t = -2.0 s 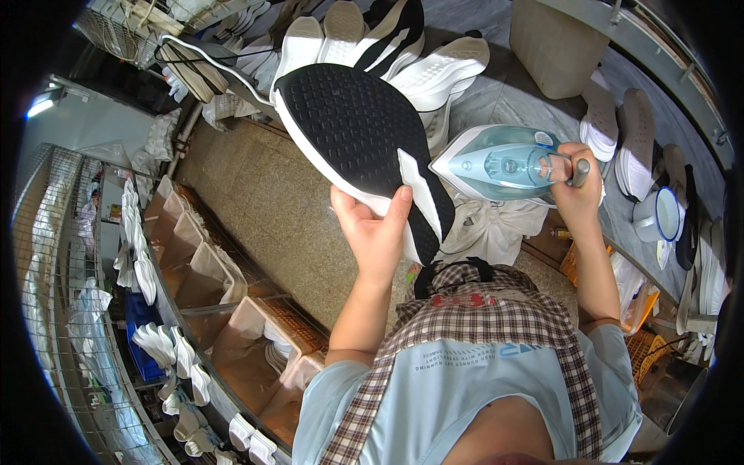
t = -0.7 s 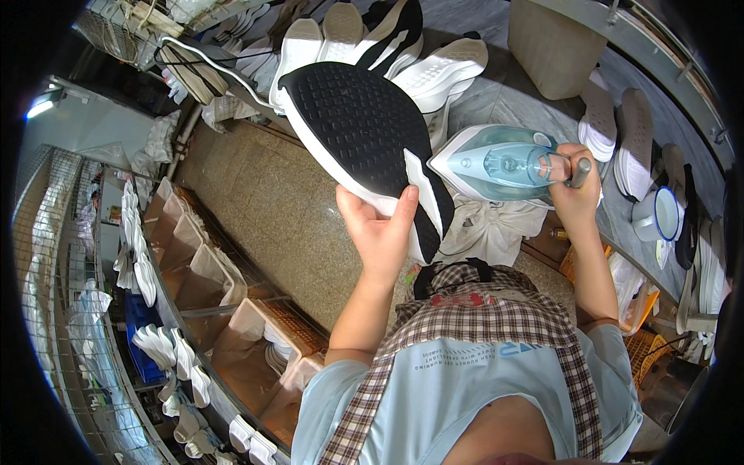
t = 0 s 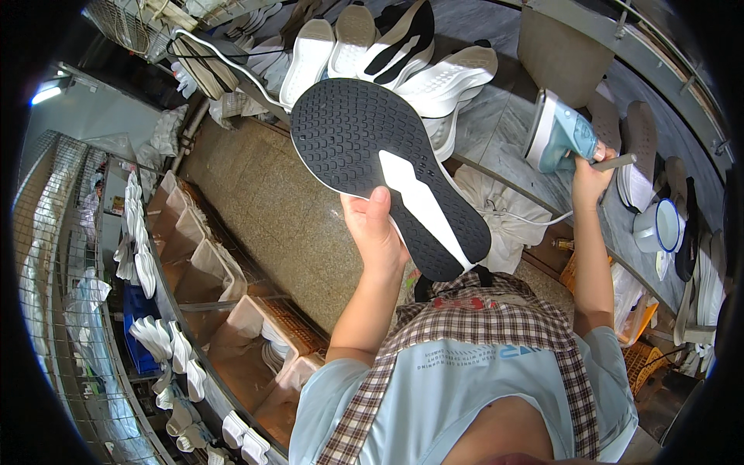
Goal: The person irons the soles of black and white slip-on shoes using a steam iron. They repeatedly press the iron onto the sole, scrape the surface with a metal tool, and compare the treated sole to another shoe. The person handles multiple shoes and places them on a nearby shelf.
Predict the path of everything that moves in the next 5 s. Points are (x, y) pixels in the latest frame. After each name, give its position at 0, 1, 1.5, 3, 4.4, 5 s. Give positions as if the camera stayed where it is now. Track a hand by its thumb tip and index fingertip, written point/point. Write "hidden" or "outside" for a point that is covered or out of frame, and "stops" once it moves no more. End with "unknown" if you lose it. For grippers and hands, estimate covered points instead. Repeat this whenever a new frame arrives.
metal rod tool: (614, 163) (522, 205) (464, 204) (501, 193) (440, 217) (316, 340)
black and white shoe sole: (389, 169) (417, 165) (398, 170) (400, 169) (374, 248) (284, 360)
left hand: (384, 188)/(362, 158) (418, 196)/(390, 152) (404, 208)/(377, 158) (395, 197)/(378, 156) (380, 289)/(350, 242) (291, 384)/(279, 352)
right hand: (578, 145)/(592, 148) (521, 228)/(538, 214) (480, 224)/(494, 214) (518, 205)/(506, 207) (421, 280)/(429, 235) (347, 380)/(314, 353)

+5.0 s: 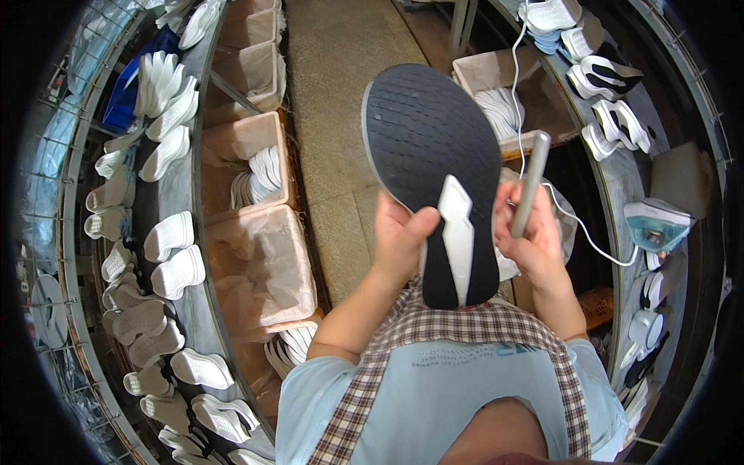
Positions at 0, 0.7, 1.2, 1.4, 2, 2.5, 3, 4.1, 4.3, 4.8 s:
metal rod tool: (530, 184) (329, 269) (333, 262) (368, 255) (518, 251) (541, 235) (543, 219) hidden hidden hidden
black and white shoe sole: (442, 178) (335, 230) (333, 227) (347, 222) (417, 191) (434, 183) (422, 179) (511, 176) (527, 167) (521, 164)
left hand: (437, 211)/(419, 166) (317, 248)/(320, 200) (316, 250)/(318, 198) (333, 249)/(330, 196) (416, 243)/(387, 170) (452, 246)/(399, 172) (434, 227)/(407, 173) (489, 174)/(518, 160) (508, 175)/(537, 160) (491, 162)/(538, 149)
right hand: (501, 248)/(512, 194) (407, 273)/(403, 219) (405, 270)/(402, 216) (419, 265)/(421, 216) (477, 281)/(490, 234) (493, 263)/(496, 216) (485, 261)/(489, 222) (631, 294)/(637, 283) (631, 296)/(638, 284) (624, 303)/(630, 293)

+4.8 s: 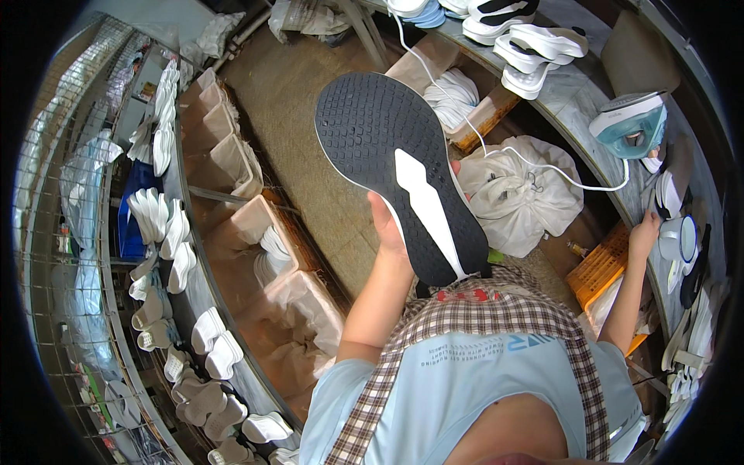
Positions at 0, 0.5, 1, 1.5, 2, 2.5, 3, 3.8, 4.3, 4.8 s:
black and white shoe sole: (401, 172) (404, 174) (393, 186) (393, 186) (395, 186) (419, 186) (428, 197) (459, 232) (373, 242) (343, 342)
left hand: (361, 191)/(421, 143) (375, 214)/(426, 164) (375, 247)/(404, 187) (373, 239)/(407, 183) (367, 235)/(402, 179) (391, 202)/(412, 175) (386, 189)/(364, 156) (451, 254)/(404, 179) (346, 273)/(332, 257) (365, 371)/(346, 367)
right hand: (646, 223)/(648, 209) (629, 201)/(628, 192) (574, 198)/(570, 191) (565, 203)/(561, 198) (560, 201)/(556, 196) (478, 235)/(473, 201) (495, 248)/(481, 207) (510, 206)/(482, 192) (451, 258)/(441, 235) (402, 309)/(414, 331)

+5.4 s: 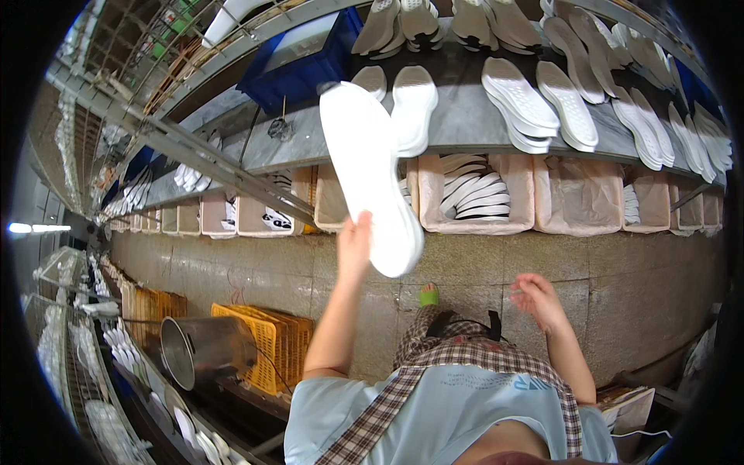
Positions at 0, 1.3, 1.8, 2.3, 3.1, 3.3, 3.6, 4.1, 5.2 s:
black and white shoe sole: (370, 174) (367, 118) (366, 117) (368, 116) (346, 145) (348, 139) (353, 128) (351, 128) (313, 171)
black and white shoe sole: (413, 108) (493, 131) (619, 207) (591, 307) (524, 141) (511, 134) (507, 131) (489, 122) (383, 92)
black and white shoe sole: (369, 85) (378, 140) (379, 141) (381, 142) (371, 155) (372, 150) (372, 143) (372, 145) (333, 157)
left hand: (366, 211)/(376, 216) (354, 131)/(361, 132) (331, 128)/(346, 134) (356, 125)/(355, 118) (330, 169)/(346, 160) (335, 165)/(350, 154) (339, 139)/(356, 140) (344, 149)/(357, 144) (324, 192)/(365, 177)
right hand: (522, 280)/(517, 275) (502, 199)/(461, 186) (597, 262)/(573, 260) (598, 341)/(593, 340) (538, 213)/(489, 214) (528, 207)/(481, 206) (519, 198)/(478, 194) (507, 182)/(464, 171) (381, 177)/(385, 156)

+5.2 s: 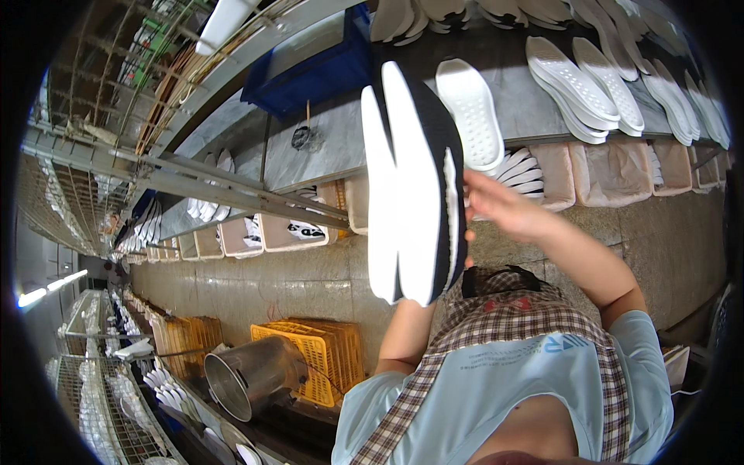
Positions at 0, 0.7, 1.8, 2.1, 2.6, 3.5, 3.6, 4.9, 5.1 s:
black and white shoe sole: (381, 195) (437, 218) (452, 182) (447, 184) (439, 186) (414, 202) (414, 202) (385, 114) (385, 114)
black and white shoe sole: (423, 184) (477, 181) (555, 157) (554, 150) (546, 153) (472, 205) (472, 204) (372, 160) (372, 160)
left hand: (401, 220)/(446, 194) (465, 184)/(485, 169) (472, 200)/(489, 190) (465, 203)/(484, 198) (449, 203)/(476, 198) (464, 179)/(487, 169) (463, 179)/(485, 169) (356, 148)/(321, 138) (353, 178)/(317, 170)
right hand: (468, 195)/(456, 164) (506, 246)/(527, 167) (560, 222)/(585, 156) (558, 218)/(593, 159) (550, 223)/(587, 164) (501, 245)/(497, 202) (498, 239)/(493, 202) (456, 16)/(462, 20) (457, 4)/(457, 9)

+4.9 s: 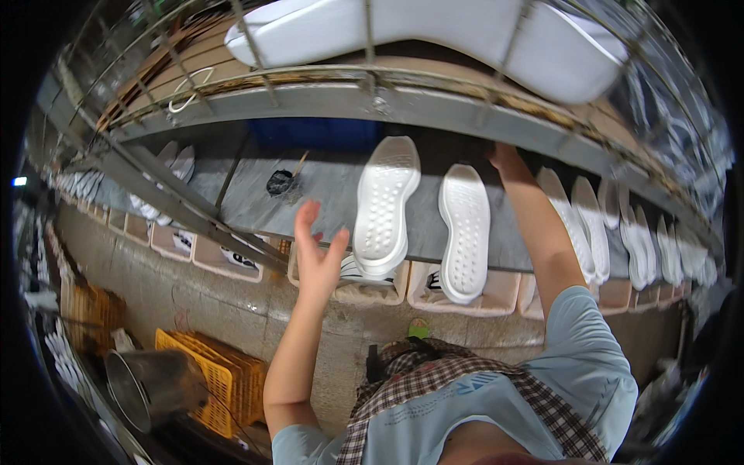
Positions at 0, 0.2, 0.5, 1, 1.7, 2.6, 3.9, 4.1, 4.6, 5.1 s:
stack of black and white shoe soles: hidden hidden (477, 131) (543, 327) (299, 437) (225, 383) (216, 438) (222, 440) (241, 442) (245, 437)
black and white shoe sole: hidden hidden hidden (494, 322) (332, 435) (289, 403) (392, 389) (378, 387) (357, 397) (359, 399)
left hand: (345, 233)/(308, 204) (333, 268)/(294, 240) (329, 286)/(291, 257) (353, 387)/(345, 382) (335, 407)/(354, 386) (290, 360)/(318, 356) (267, 376)/(306, 376) (270, 376)/(311, 376) (279, 373)/(316, 380) (285, 371)/(319, 373)
right hand: (485, 116)/(485, 119) (489, 103)/(485, 105) (509, 124)/(502, 124) (542, 407)/(546, 375) (410, 422)/(391, 408) (284, 427)/(304, 391) (431, 364)/(404, 352) (405, 374)/(405, 343) (379, 387)/(387, 353) (382, 390)/(389, 355)

